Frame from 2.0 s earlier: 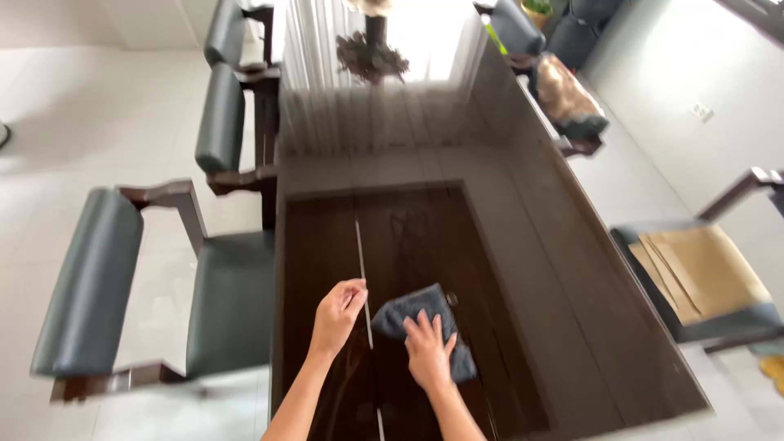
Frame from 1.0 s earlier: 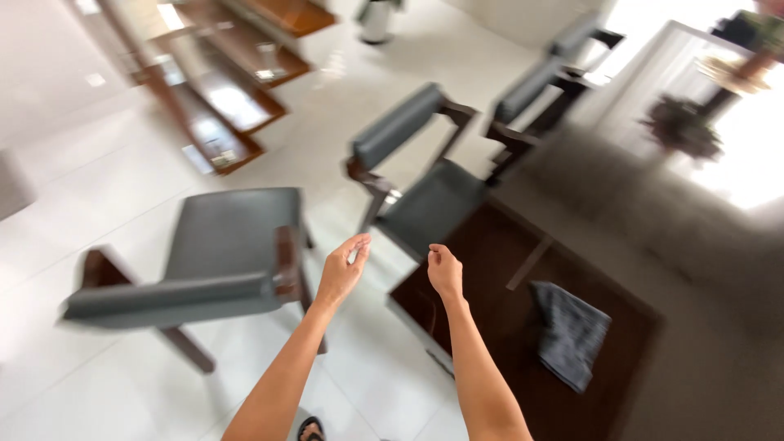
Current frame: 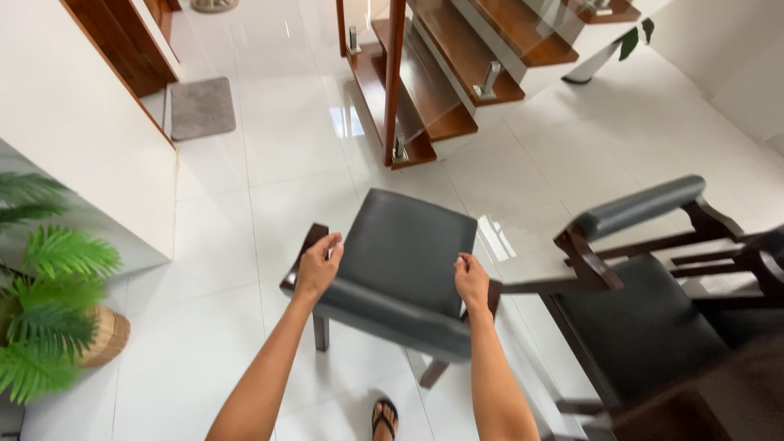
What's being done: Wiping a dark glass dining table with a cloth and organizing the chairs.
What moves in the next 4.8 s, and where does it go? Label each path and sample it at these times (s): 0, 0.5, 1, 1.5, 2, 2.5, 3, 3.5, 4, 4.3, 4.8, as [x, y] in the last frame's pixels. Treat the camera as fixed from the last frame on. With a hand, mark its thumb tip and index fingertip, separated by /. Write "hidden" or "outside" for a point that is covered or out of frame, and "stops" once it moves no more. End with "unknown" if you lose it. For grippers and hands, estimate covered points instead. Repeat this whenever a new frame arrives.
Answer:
dark padded wooden armchair: [398, 263] [398, 263] [415, 239] [409, 242] [418, 266] [439, 313] [458, 373] [473, 409] outside outside outside
left hand: [340, 244]/[339, 235] [347, 208]/[344, 202] [342, 230]/[329, 235] [323, 258]/[316, 252] [332, 253]/[330, 246] [366, 266]/[368, 258] [410, 291]/[414, 289] [418, 316]/[423, 309] [430, 336]/[432, 333] [423, 344]/[428, 336] [429, 350]/[433, 341]
right hand: [459, 256]/[459, 252] [469, 229]/[472, 229] [495, 268]/[506, 267] [492, 290]/[496, 289] [496, 330]/[501, 330] [500, 422]/[503, 422] outside outside outside outside outside

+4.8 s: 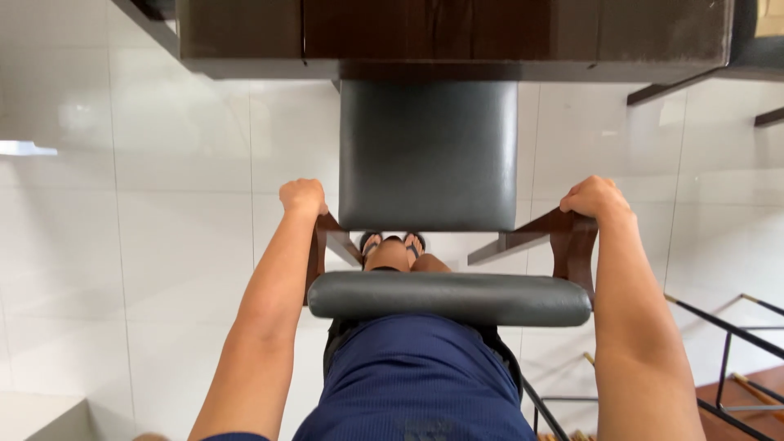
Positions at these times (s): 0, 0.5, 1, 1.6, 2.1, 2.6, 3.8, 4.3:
dark padded wooden armchair: [429, 184] outside stops
left hand: [320, 211]/[312, 202] [321, 227]/[322, 223] [327, 43]/[314, 18] outside outside outside outside outside
right hand: [565, 205]/[567, 197] [549, 228]/[549, 220] [498, 18]/[503, 1] outside outside outside outside outside

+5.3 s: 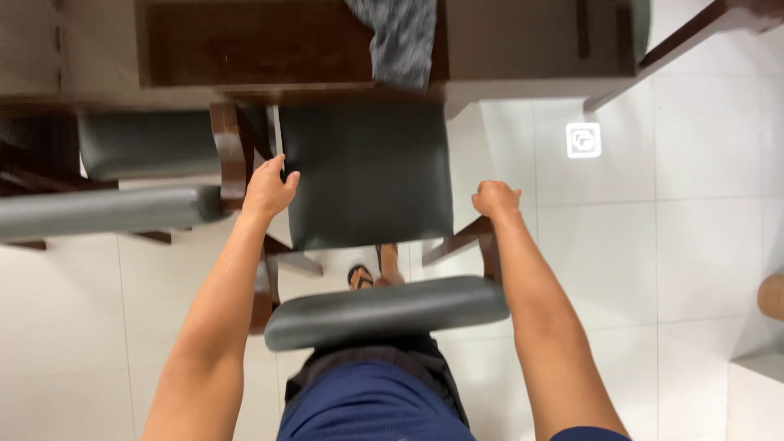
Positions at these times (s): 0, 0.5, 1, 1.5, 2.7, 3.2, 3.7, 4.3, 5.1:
dark gray cloth: [399, 37] [399, 37] [399, 37] [399, 37] [399, 37] [399, 37] [412, 176] [32, 156] outside
dark padded wooden armchair: [370, 202] [379, 188] [387, 184] [391, 194] [387, 204] [370, 277] stops
left hand: [296, 172]/[280, 152] [293, 222]/[284, 214] [295, 206]/[295, 198] [299, 201]/[296, 193] [299, 180]/[302, 179] [320, 123]/[313, 110] [277, 115]/[258, 74] [80, 153]/[47, 117] outside
right hand: [478, 195]/[479, 192] [496, 191]/[493, 188] [509, 188]/[504, 189] [511, 179]/[506, 179] [497, 176]/[496, 175] [437, 127]/[436, 122] [406, 178]/[420, 152] [205, 143]/[227, 120] [194, 124]/[208, 106]

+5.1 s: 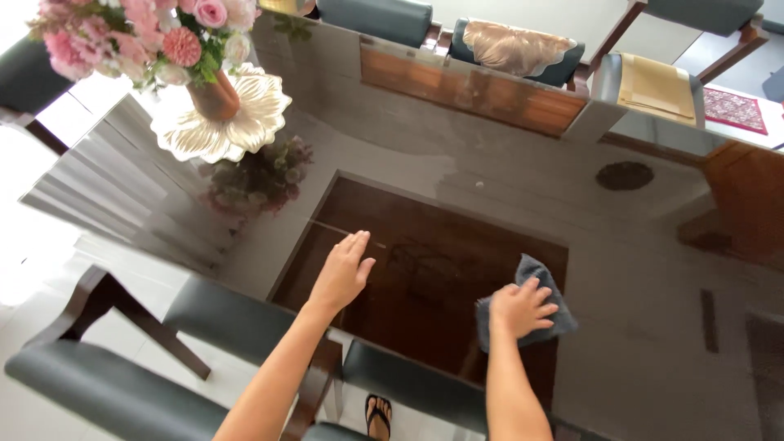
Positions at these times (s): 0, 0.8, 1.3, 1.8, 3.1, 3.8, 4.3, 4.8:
dark gray cloth: [527, 306] [462, 219] [318, 147] [373, 169] [294, 136] [411, 285] [350, 275] [183, 237]
left hand: [371, 260]/[366, 233] [339, 189]/[341, 168] [277, 168]/[278, 150] [254, 157]/[255, 139] [238, 152]/[237, 132] [246, 202]/[249, 179] [206, 218]/[209, 195] [2, 213]/[3, 190]
right hand: [514, 285]/[532, 275] [465, 228]/[472, 214] [311, 171]/[315, 151] [383, 188]/[386, 169] [303, 152]/[302, 142] [424, 286]/[433, 272] [356, 266]/[375, 252] [206, 235]/[225, 214]

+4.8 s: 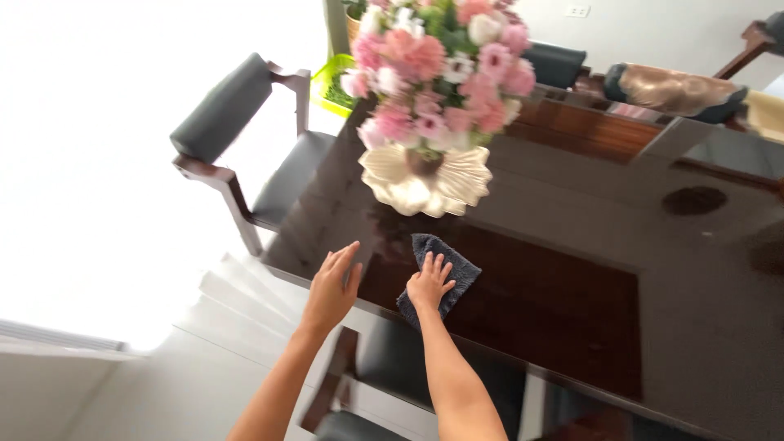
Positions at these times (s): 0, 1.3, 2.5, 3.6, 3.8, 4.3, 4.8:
dark gray cloth: [437, 277] [370, 251] [389, 149] [483, 282] [519, 294] [524, 268] [578, 283]
left hand: [357, 265]/[356, 243] [367, 180]/[371, 163] [354, 134]/[358, 122] [464, 221]/[477, 209] [506, 258]/[520, 246] [529, 300]/[541, 270] [603, 306]/[615, 291]
right hand: [418, 272]/[431, 251] [351, 239]/[358, 221] [382, 148]/[383, 135] [472, 288]/[479, 267] [514, 296]/[537, 284] [684, 313]/[682, 302] outside

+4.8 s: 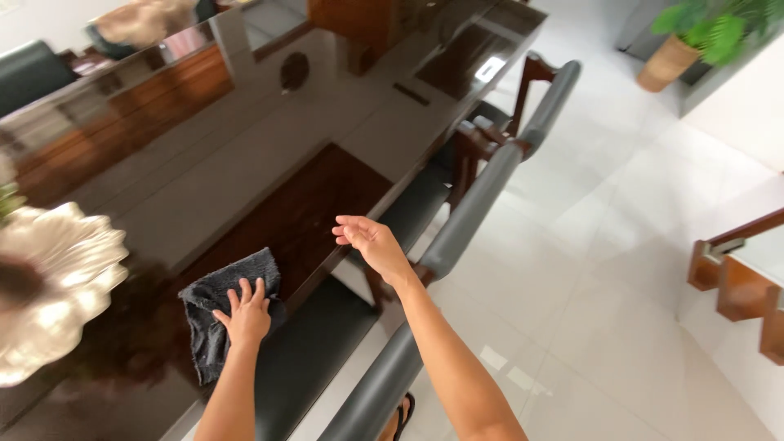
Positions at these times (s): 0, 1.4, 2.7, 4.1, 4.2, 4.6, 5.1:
dark gray cloth: [230, 312] [360, 181] [481, 73] outside outside outside outside
left hand: [267, 299]/[260, 277] [381, 176]/[376, 160] [495, 70]/[493, 63] outside outside outside outside
right hand: [346, 225]/[337, 216] [478, 83]/[465, 83] outside outside outside outside outside

